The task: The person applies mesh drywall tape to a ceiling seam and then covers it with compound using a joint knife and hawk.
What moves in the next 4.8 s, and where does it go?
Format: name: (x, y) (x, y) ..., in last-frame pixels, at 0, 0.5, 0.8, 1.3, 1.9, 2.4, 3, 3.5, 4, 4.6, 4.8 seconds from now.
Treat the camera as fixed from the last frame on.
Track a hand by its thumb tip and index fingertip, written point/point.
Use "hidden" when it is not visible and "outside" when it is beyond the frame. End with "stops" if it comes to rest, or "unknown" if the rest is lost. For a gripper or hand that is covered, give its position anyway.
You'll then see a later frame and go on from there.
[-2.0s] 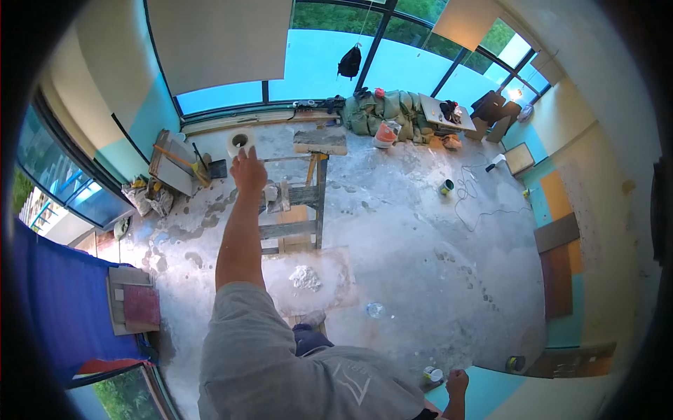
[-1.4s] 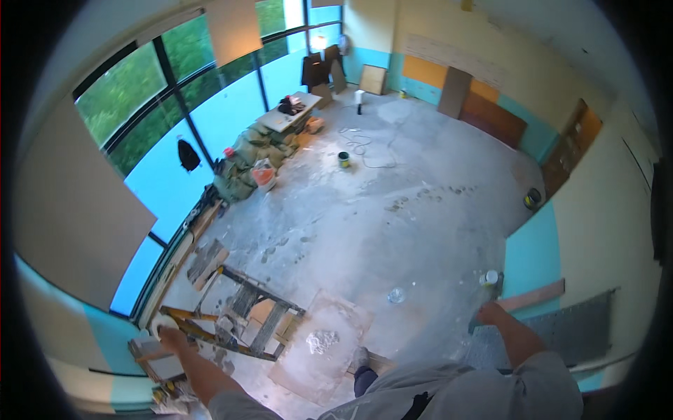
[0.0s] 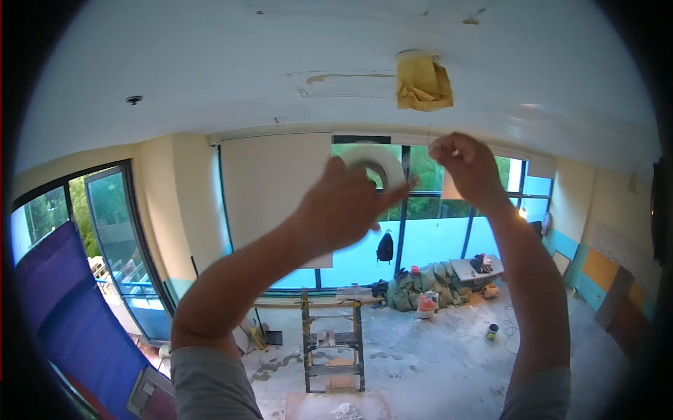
white mesh tape roll: (372, 171) (269, 61) (226, 53) (267, 149) (384, 404) (413, 416) outside outside (440, 400) (431, 419) (440, 414)
wide joint knife: (354, 294) (354, 294) (354, 294) (354, 294) (354, 294) (354, 294) (354, 294) (354, 301) (405, 355) (432, 394) (414, 389)
left hand: (378, 224)/(410, 178) (266, 97)/(283, 44) (230, 65)/(234, 32) (269, 164)/(272, 137) (393, 397)/(391, 391) (420, 403)/(418, 399) (365, 314)/(362, 302) (350, 308)/(350, 304) (390, 358)/(391, 352) (409, 395)/(421, 392) (398, 389)/(408, 387)
right hand: (434, 151)/(436, 150) (435, 45)/(436, 48) (451, 40)/(454, 41) (446, 125)/(446, 127) (423, 402)/(421, 407) (429, 407)/(433, 404) (432, 411)/(428, 411) (427, 417)/(426, 417) (443, 400)/(452, 389) (440, 413)/(452, 397) (446, 412)/(459, 395)

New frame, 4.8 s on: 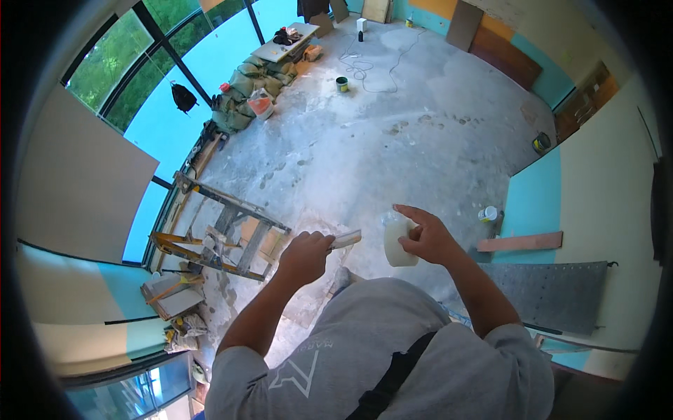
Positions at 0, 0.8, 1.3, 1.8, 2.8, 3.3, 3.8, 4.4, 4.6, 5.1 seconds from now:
white mesh tape roll: (400, 244) (374, 243) (364, 255) (377, 253) (245, 214) (153, 240) (156, 241) (153, 245) stops
wide joint knife: (344, 239) (301, 210) (184, 195) (184, 182) (180, 186) stops
left hand: (327, 250)/(333, 238) (294, 231)/(295, 218) (192, 206)/(190, 200) (192, 189)/(192, 184) (260, 229)/(247, 214) (164, 243)/(158, 241) (166, 247)/(158, 243) (219, 212)/(210, 199) (257, 225)/(246, 196) unknown
right hand: (405, 239)/(398, 206) (387, 236)/(382, 201) (376, 241)/(375, 215) (385, 243)/(389, 221) (322, 214)/(327, 202) (365, 232)/(367, 226) (386, 238)/(383, 229) (336, 219)/(326, 205) (262, 192)/(248, 185) unknown

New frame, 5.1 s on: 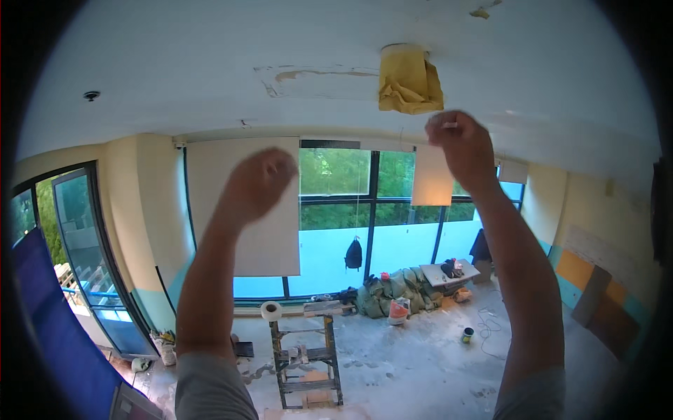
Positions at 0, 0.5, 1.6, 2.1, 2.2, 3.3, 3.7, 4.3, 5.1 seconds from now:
mesh tape strip: (363, 142) (325, 12) outside outside outside outside hidden hidden hidden
left hand: (293, 173)/(289, 170) (233, 5)/(225, 4) outside outside outside (248, 3)/outside (235, 67)/(233, 68) (275, 328)/(271, 321) (288, 331)/(283, 326)
right hand: (432, 126)/(432, 125) (423, 25)/(429, 29) (420, 12)/(431, 22) (420, 6)/(434, 18) (420, 6)/(434, 19) (398, 4)/(404, 1) (413, 50)/(413, 49) (507, 328)/(507, 337) outside

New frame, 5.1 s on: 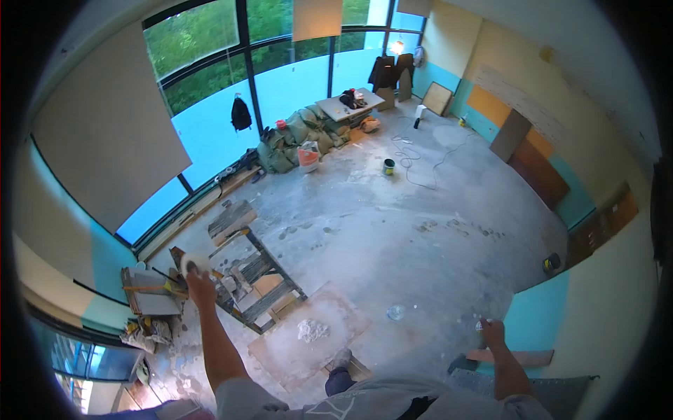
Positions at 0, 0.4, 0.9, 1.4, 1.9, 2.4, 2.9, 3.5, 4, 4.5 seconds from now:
white mesh tape roll: (195, 267) (390, 325) hidden hidden hidden hidden hidden hidden hidden (409, 377)
left hand: (211, 271)/(202, 268) (365, 330)/(358, 316) (414, 407)/(424, 414) unknown
right hand: (483, 323)/(487, 331) (405, 301)/(401, 285) (496, 367)/(499, 339) unknown

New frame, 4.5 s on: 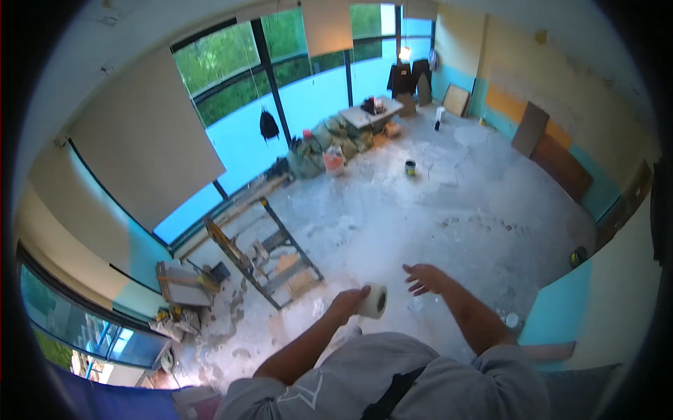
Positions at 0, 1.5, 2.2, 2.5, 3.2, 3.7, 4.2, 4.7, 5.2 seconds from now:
white mesh tape roll: (372, 301) (384, 285) (378, 256) (385, 236) (410, 270) (416, 266) (382, 259) (354, 261) (359, 256)
wide joint knife: (256, 195) (254, 189) (292, 208) (358, 245) (397, 261) (392, 263) (324, 238) (256, 196) (253, 186)
left hand: (365, 285)/(369, 297) (255, 209)/(253, 199) (289, 231)/(286, 225) (342, 271)/(349, 262) (369, 283)/(383, 274) (361, 278)/(373, 271) (317, 254)/(318, 247) (257, 210)/(256, 205) (257, 199)/(256, 193)
right hand: (403, 262)/(408, 269) (415, 304)/(409, 303) (406, 287)/(411, 278) (404, 272)/(408, 255) (414, 287)/(416, 259) (415, 285)/(421, 257) (404, 283)/(411, 259) (400, 291)/(408, 274) (401, 292)/(410, 279)

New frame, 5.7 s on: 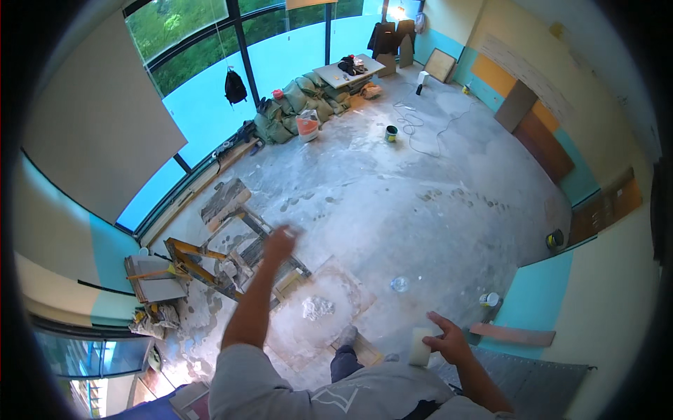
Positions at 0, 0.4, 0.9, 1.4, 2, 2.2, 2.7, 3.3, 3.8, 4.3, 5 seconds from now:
white mesh tape roll: (421, 348) (415, 344) (412, 344) (414, 340) (187, 254) (175, 254) (179, 250) (178, 261) (178, 261) (178, 261) hidden
left hand: (310, 234)/(302, 226) (411, 329)/(413, 321) (402, 324)/(405, 322) (407, 325)/(404, 312) (207, 257)/(198, 245) (184, 255)/(179, 245) (190, 254)/(184, 242) (359, 330)/(356, 301) unknown
right hand: (430, 341)/(437, 317) (417, 342)/(427, 307) (415, 342)/(425, 308) (419, 329)/(430, 298) (430, 313)/(433, 305) (437, 331)/(438, 321) (444, 336)/(444, 329) (394, 324)/(371, 321) unknown

